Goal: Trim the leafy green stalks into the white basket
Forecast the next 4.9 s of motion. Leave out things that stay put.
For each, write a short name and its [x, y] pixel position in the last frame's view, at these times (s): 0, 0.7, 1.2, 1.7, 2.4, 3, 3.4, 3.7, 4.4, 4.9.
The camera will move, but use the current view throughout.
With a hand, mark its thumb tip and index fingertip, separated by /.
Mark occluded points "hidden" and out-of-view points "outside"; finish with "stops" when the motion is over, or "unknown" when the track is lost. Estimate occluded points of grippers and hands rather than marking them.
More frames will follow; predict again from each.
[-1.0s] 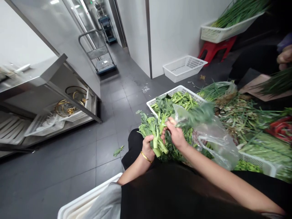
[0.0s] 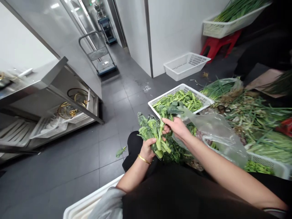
bunch of leafy green stalks: [156, 132] [149, 133] [151, 135] [146, 133] [154, 136] [158, 138] [158, 139] [156, 137] [150, 133] [154, 131]
left hand: [155, 140]/[162, 137] [144, 140]/[154, 134] [145, 140]/[158, 137] [145, 139]/[156, 135] [151, 141]/[163, 139] [159, 147]/[164, 146] [155, 146]/[169, 144] [152, 141]/[164, 140] [150, 138]/[159, 139] [156, 138]/[163, 138]
right hand: [161, 118]/[165, 123] [164, 124]/[165, 128] [163, 132]/[163, 134] [161, 134]/[168, 140] [167, 128]/[171, 134] [168, 134]/[172, 139] [165, 127]/[170, 131] [165, 130]/[167, 134] [164, 135]/[167, 139] [167, 129]/[171, 135]

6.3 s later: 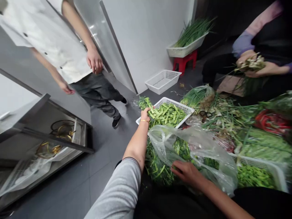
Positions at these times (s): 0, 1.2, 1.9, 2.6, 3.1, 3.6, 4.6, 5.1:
bunch of leafy green stalks: [146, 105] [134, 163] [136, 164] [134, 162] [132, 160] [132, 161] [142, 164] [147, 134]
left hand: [151, 108]/[151, 108] [137, 164]/[142, 167] [141, 167]/[142, 167] [143, 173]/[142, 167] [138, 166]/[138, 166] [140, 170]/[140, 169] [146, 171]/[148, 172] [156, 138]/[155, 138]
right hand: [172, 166]/[176, 171] [136, 160]/[145, 160] [142, 167]/[146, 168] [137, 156]/[146, 158] [146, 175]/[147, 174] [141, 170]/[147, 173] [148, 158]/[155, 163] [185, 182]/[188, 185]

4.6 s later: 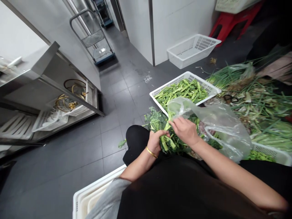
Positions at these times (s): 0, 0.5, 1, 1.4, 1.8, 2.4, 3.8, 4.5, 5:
bunch of leafy green stalks: [161, 125] [176, 97] [187, 88] [160, 123] [156, 129] [158, 122] [155, 117] [155, 122] [157, 121]
left hand: [166, 131]/[167, 132] [185, 102]/[183, 103] [190, 92]/[192, 92] [163, 127]/[166, 119] [158, 136]/[165, 136] [167, 128]/[165, 124] [162, 124]/[159, 121] [157, 128]/[159, 129] [162, 122]/[158, 123]
right hand: [170, 121]/[174, 126] [210, 143]/[209, 146] [286, 135]/[289, 134] [169, 133]/[174, 136] [180, 122]/[184, 123] [168, 128]/[163, 126] [165, 131]/[167, 134] [165, 127]/[167, 128] [162, 133]/[162, 135]

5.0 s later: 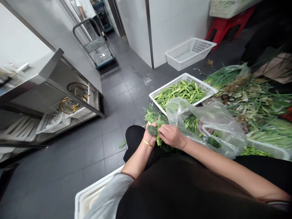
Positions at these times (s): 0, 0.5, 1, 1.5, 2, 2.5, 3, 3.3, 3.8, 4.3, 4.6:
bunch of leafy green stalks: [155, 120] [152, 119] [156, 119] [168, 111] [186, 64] [169, 109] [162, 120] [159, 117] [163, 115] [150, 115] [155, 118]
left hand: [159, 121]/[156, 122] [155, 118]/[156, 120] [161, 120]/[161, 118] [172, 116]/[168, 116] [189, 68]/[187, 69] [175, 111]/[173, 110] [172, 130]/[168, 127] [171, 126]/[167, 124] [164, 121]/[165, 121] [154, 119]/[153, 119] [164, 124]/[161, 122]
right hand: [160, 130]/[160, 133] [159, 144]/[159, 145] [161, 126]/[165, 126] [166, 119]/[168, 121] [179, 137]/[180, 137] [174, 124]/[174, 122] [168, 119]/[174, 127] [166, 114]/[170, 122] [164, 119]/[167, 122] [167, 139]/[167, 134] [162, 114]/[169, 121]

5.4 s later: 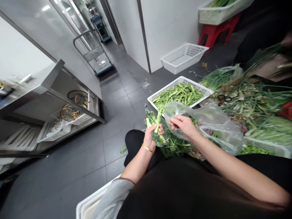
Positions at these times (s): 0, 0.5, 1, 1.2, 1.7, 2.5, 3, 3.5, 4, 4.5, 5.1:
bunch of leafy green stalks: [155, 122] [155, 120] [154, 119] [155, 120] [158, 120] [166, 119] [167, 100] [175, 91] [149, 113] [156, 120] [159, 117]
left hand: [158, 125]/[160, 127] [156, 123]/[159, 124] [156, 122]/[158, 127] [156, 123]/[156, 125] [159, 124]/[159, 128] [168, 122]/[168, 124] [172, 100]/[172, 102] [178, 98]/[179, 94] [157, 116]/[157, 118] [158, 124]/[157, 121] [163, 126]/[159, 122]
right hand: [169, 121]/[171, 126] [164, 125]/[165, 128] [167, 145]/[171, 148] [171, 127]/[168, 126] [165, 131]/[165, 133] [174, 113]/[174, 115] [201, 106]/[197, 107] [230, 111]/[232, 109] [165, 130]/[163, 133] [161, 127]/[163, 130] [160, 126]/[166, 130]

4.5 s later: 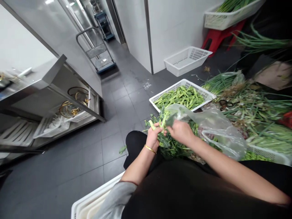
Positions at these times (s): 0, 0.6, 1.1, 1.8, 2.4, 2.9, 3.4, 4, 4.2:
bunch of leafy green stalks: [160, 122] [163, 118] [154, 124] [164, 127] [159, 113] [180, 99] [168, 123] [156, 120] [161, 119]
left hand: [162, 126]/[161, 123] [167, 128]/[163, 124] [156, 126]/[154, 121] [167, 130]/[165, 128] [163, 116]/[159, 116] [183, 90]/[185, 93] [167, 132]/[165, 120] [157, 124]/[158, 127] [163, 128]/[161, 131]
right hand: [165, 129]/[166, 133] [164, 128]/[170, 132] [167, 144]/[169, 141] [169, 120]/[171, 124] [165, 132]/[168, 138] [173, 135]/[169, 127] [167, 121]/[173, 128] [163, 132]/[167, 139] [160, 124]/[167, 129]

